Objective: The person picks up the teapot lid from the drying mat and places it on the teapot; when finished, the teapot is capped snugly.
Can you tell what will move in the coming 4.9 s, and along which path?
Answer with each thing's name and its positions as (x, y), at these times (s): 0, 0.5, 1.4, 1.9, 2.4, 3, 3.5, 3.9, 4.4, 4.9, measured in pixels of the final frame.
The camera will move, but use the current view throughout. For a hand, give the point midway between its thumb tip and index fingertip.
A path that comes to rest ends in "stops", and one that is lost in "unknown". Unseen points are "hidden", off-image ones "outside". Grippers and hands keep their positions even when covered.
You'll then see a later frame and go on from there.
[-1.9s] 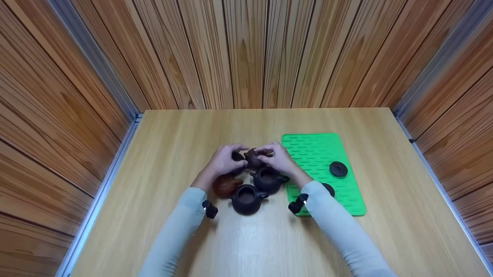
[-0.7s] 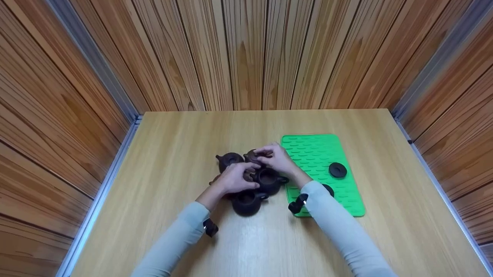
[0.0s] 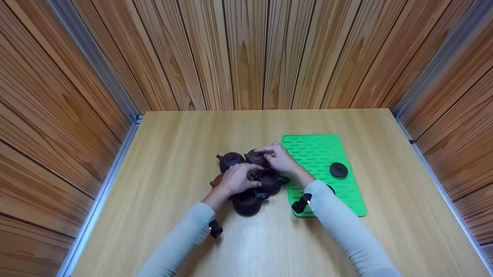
right hand: (263, 154) (265, 153) (282, 154) (298, 157) (315, 158) (332, 159) (338, 165) (342, 169) stops

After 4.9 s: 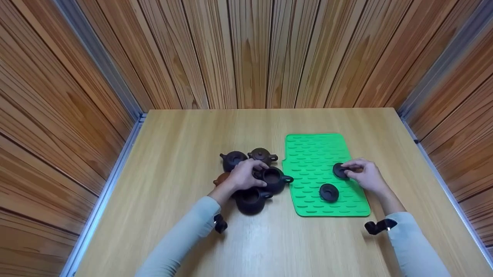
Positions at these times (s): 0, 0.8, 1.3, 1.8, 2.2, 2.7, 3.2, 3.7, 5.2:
round black teapot lid: (341, 171) (337, 172) (330, 171) (316, 168) (302, 166) (287, 163) (277, 168) (274, 174) (272, 176)
right hand: (346, 169) (343, 169) (335, 169) (321, 167) (307, 165) (292, 162) (282, 167) (278, 172) (276, 175)

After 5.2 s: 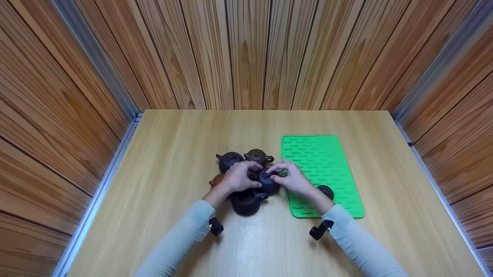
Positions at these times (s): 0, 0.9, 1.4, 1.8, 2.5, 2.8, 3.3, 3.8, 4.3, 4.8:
left hand: (265, 177) (258, 176) (251, 183) (246, 191) (245, 198) stops
right hand: (272, 176) (272, 175) (272, 176) (272, 176) (272, 176) (273, 175) (272, 176) (279, 174) (297, 179) (314, 181)

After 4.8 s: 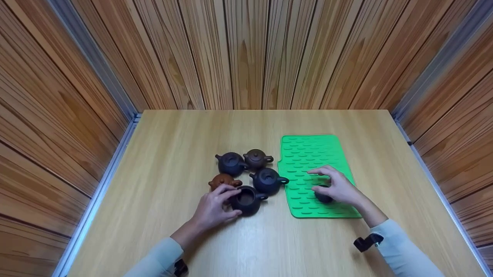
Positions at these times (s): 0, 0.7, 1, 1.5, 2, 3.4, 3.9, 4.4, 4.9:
round black teapot lid: (324, 194) (324, 193) (324, 194) (324, 194) (325, 195) (318, 193) (308, 189) (294, 193) (279, 193)
right hand: (313, 182) (324, 190) (326, 193) (327, 193) (329, 194) (322, 191) (311, 189) (298, 192) (283, 192)

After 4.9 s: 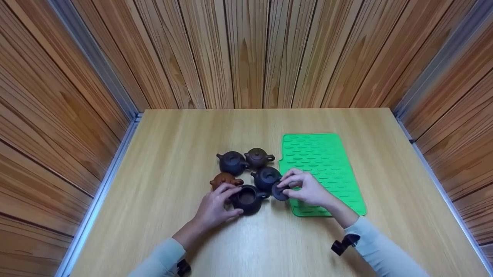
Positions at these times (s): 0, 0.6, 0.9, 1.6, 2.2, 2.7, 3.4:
round black teapot lid: (280, 192) (260, 192) (254, 191) (248, 195) stops
left hand: (246, 200) (246, 200) (246, 200) (245, 200) (245, 200) (245, 200) (240, 189)
right hand: (284, 191) (264, 191) (258, 190) (251, 193) (251, 195) (251, 195) (259, 188)

